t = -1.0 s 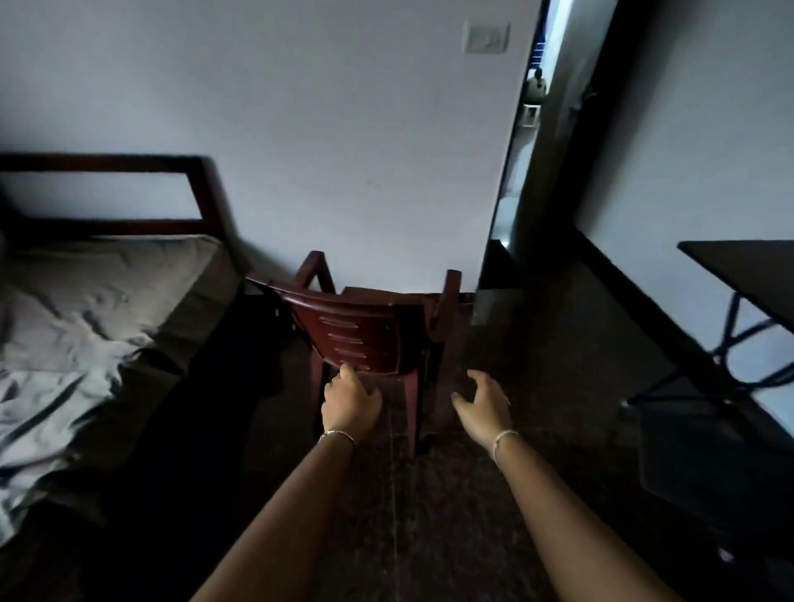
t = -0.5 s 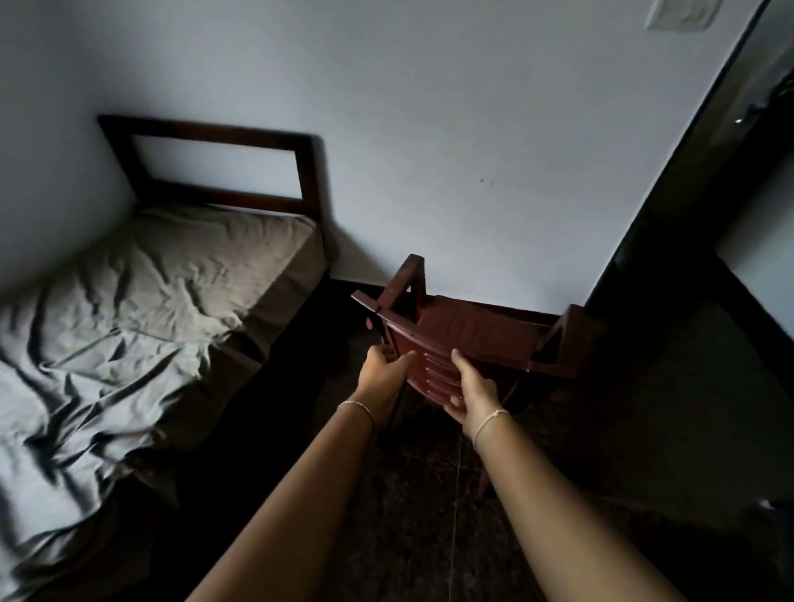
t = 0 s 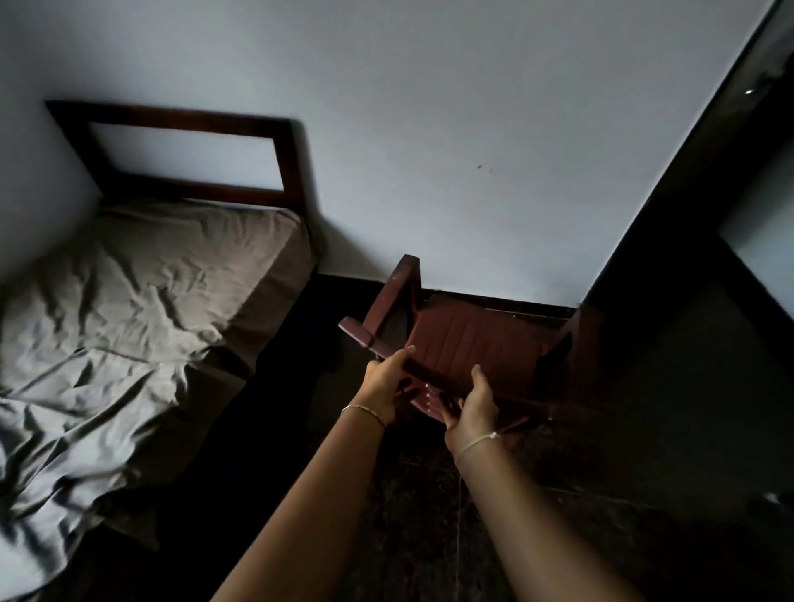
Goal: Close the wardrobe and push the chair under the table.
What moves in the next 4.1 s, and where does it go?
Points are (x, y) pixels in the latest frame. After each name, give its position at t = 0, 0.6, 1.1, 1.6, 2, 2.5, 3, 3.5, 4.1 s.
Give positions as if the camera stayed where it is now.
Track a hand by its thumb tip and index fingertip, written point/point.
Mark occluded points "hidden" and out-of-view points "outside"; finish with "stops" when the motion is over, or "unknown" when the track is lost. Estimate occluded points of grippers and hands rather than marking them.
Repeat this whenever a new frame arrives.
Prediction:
dark red plastic armchair: (469, 357) (458, 344) (511, 381) (713, 525) outside outside outside outside outside
left hand: (420, 346)/(408, 360) (417, 357)/(416, 356) (468, 386)/(465, 382) (672, 499)/(673, 501) outside outside outside outside outside
right hand: (468, 362)/(451, 378) (461, 376)/(461, 376) (514, 421)/(511, 418) (729, 582)/(735, 581) outside outside outside outside outside

